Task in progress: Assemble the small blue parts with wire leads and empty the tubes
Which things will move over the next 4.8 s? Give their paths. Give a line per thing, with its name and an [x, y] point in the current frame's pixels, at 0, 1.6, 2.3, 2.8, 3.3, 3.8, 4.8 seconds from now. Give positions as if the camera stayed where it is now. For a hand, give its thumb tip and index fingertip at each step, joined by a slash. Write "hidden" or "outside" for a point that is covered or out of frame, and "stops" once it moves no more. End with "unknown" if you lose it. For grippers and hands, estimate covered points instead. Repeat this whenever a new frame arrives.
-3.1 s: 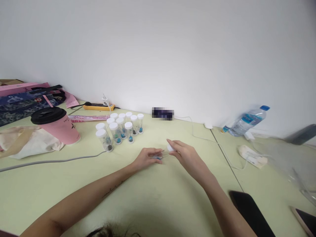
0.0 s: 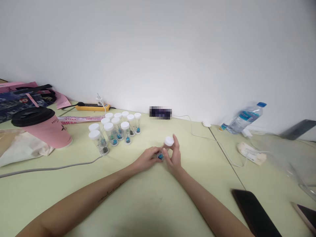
clear tube with white ends: [165, 149] [219, 127] [216, 120] stops
round white cap: [169, 141] [224, 126] hidden hidden hidden hidden hidden
blue part with wire lead: [161, 156] [215, 129] [212, 125] stops
left hand: [162, 160]/[164, 156] [160, 159]/[162, 151] [160, 159]/[163, 151] [165, 171]/[169, 157] [167, 180]/[171, 159] [155, 184]/[161, 171] [137, 126]/[131, 116]
right hand: [164, 149]/[173, 135] [217, 126]/[222, 125] [212, 128]/[216, 126] [229, 144]/[229, 144] [168, 166]/[165, 152] [154, 156]/[153, 145] [156, 156]/[154, 146]

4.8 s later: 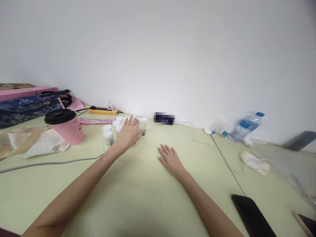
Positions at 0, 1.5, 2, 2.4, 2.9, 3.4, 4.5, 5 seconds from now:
clear tube with white ends: [217, 128] [218, 127] [167, 126] [140, 147] [129, 148] [142, 154] [133, 163] [133, 165]
clear tube with white ends: [133, 134] [133, 134] [133, 134] [133, 134] [133, 132] hidden [142, 164] [141, 169]
round white cap: hidden hidden [172, 119] [145, 140] [129, 140] [146, 149] hidden [203, 144]
blue part with wire lead: [134, 141] [134, 141] [134, 141] hidden hidden hidden [140, 172] [139, 176]
blue part with wire lead: [214, 132] [213, 131] [163, 132] hidden hidden hidden [129, 170] [128, 172]
left hand: [144, 129]/[139, 120] [149, 162]/[152, 159] [152, 163]/[156, 161] [143, 150]/[141, 142] [136, 145]/[134, 143] [144, 157]/[144, 150] [148, 158]/[148, 153] [149, 160]/[149, 159]
right hand: [159, 157]/[158, 148] [218, 121]/[221, 119] [173, 119]/[171, 115] [144, 141]/[142, 140] [133, 133]/[131, 128] [149, 147]/[146, 150] [194, 142]/[195, 142] [158, 138]/[155, 144]

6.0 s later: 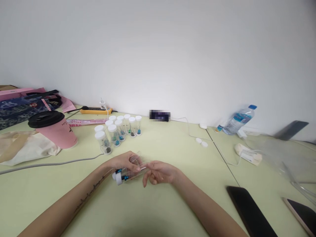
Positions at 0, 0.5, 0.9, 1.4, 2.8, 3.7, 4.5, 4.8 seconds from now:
clear tube with white ends: [123, 168] [123, 164] [123, 164] [129, 168] [127, 169] [138, 162] [131, 143] [135, 151]
clear tube with white ends: [130, 174] [129, 167] [130, 166] [138, 171] [135, 174] [142, 166] [139, 144] [143, 152]
blue part with wire lead: [125, 177] [151, 159] [156, 156] [156, 149] stops
blue part with wire lead: [118, 172] [120, 173] [122, 174] [124, 175] hidden [150, 156] stops
left hand: [141, 171]/[141, 170] [138, 161]/[133, 166] [138, 160]/[134, 164] [146, 165]/[147, 165] [144, 170]/[145, 172] [140, 171]/[140, 166] [139, 149]/[140, 146] [150, 146]/[151, 141]
right hand: [146, 162]/[138, 171] [158, 155]/[160, 158] [167, 154]/[170, 159] [163, 148]/[163, 153] [164, 146]/[164, 152] [152, 150]/[150, 163] [155, 162]/[152, 164] [159, 161]/[154, 162]

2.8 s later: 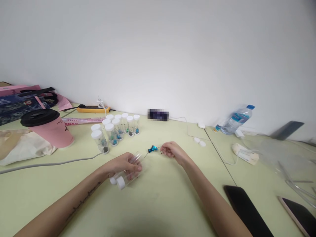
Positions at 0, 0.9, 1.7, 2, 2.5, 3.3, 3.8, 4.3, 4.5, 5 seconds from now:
clear tube with white ends: [124, 169] [135, 161] [128, 143] [133, 150] hidden hidden hidden hidden hidden hidden
clear tube with white ends: [132, 174] [140, 165] [137, 144] [140, 151] [146, 166] hidden hidden hidden hidden hidden
clear tube with white ends: [130, 126] [130, 126] [130, 126] [130, 126] [130, 126] [130, 126] [132, 124] [138, 124] [143, 130] [135, 129]
round white cap: [130, 118] [130, 118] [130, 118] [130, 118] [130, 118] [130, 118] [130, 119] [136, 114] [139, 117] [138, 117]
black part with wire lead: [130, 133] [130, 133] [130, 133] [130, 133] [130, 133] [130, 133] [133, 132] [138, 133] [143, 141] [130, 140]
left hand: [142, 170]/[142, 172] [138, 171]/[137, 166] [137, 148]/[137, 145] [147, 146]/[148, 140] [157, 165]/[157, 158] [133, 123]/[131, 116] [134, 122]/[130, 118] [139, 118]/[137, 111] [142, 119]/[143, 120] [138, 117]/[144, 121]
right hand: [162, 146]/[162, 152] [150, 150]/[148, 163] [153, 161]/[150, 164] [157, 160]/[152, 162] [150, 152]/[149, 150] [200, 125]/[209, 116] [174, 137]/[171, 132] [166, 150]/[164, 145] [166, 147]/[165, 143] [198, 125]/[194, 121]

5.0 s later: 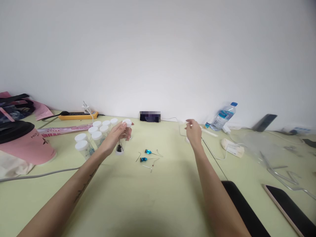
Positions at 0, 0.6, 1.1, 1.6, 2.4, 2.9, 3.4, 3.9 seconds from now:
clear tube with white ends: [123, 138] [123, 138] [110, 138] [113, 150] [118, 163] [116, 156] [118, 155] [115, 162]
clear tube with white ends: [127, 128] [127, 128] [126, 129] [136, 159] [134, 162] [135, 151] [137, 149] [132, 165]
round white cap: [127, 123] [131, 128] hidden hidden [172, 123] [165, 153] stops
round white cap: [127, 121] [127, 121] [123, 122] [136, 135] [174, 123] hidden hidden hidden
blue part with wire lead: hidden hidden [127, 135] [135, 172] [128, 171] [132, 158] [134, 157] [127, 171]
black part with wire lead: [119, 148] [114, 149] [110, 149] [112, 155] [117, 165] [114, 160] [117, 159] [112, 164]
left hand: [127, 123]/[134, 126] [134, 129]/[131, 137] [119, 119]/[124, 126] [136, 134]/[132, 146] [143, 158]/[143, 156] [142, 151]/[140, 145] [142, 150]/[140, 144] [144, 164]/[143, 159]
right hand: [189, 125]/[185, 121] [182, 125]/[182, 124] [125, 127]/[123, 123] [133, 138]/[130, 137] [169, 124]/[166, 124] [166, 157]/[168, 153] [166, 161]/[172, 157] [148, 161]/[141, 156]

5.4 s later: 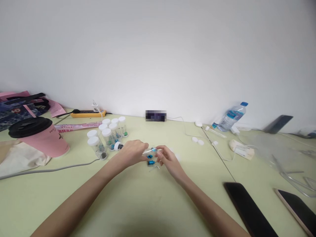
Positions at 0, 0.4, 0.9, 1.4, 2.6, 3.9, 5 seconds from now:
clear tube with white ends: [126, 146] [131, 147] [139, 149] [140, 154] [139, 164] [144, 154] hidden
clear tube with white ends: [150, 152] [161, 147] hidden hidden hidden hidden hidden
black part with wire lead: [120, 146] [126, 150] [135, 156] [136, 159] [158, 152] [151, 167] [151, 167]
left hand: [147, 158]/[145, 154] [153, 151]/[148, 144] [152, 142]/[151, 140] [155, 143]/[155, 144] [158, 155]/[150, 163] [153, 143]/[152, 141] [126, 127]/[123, 119]
right hand: [159, 152]/[156, 151] [171, 143]/[170, 147] unknown

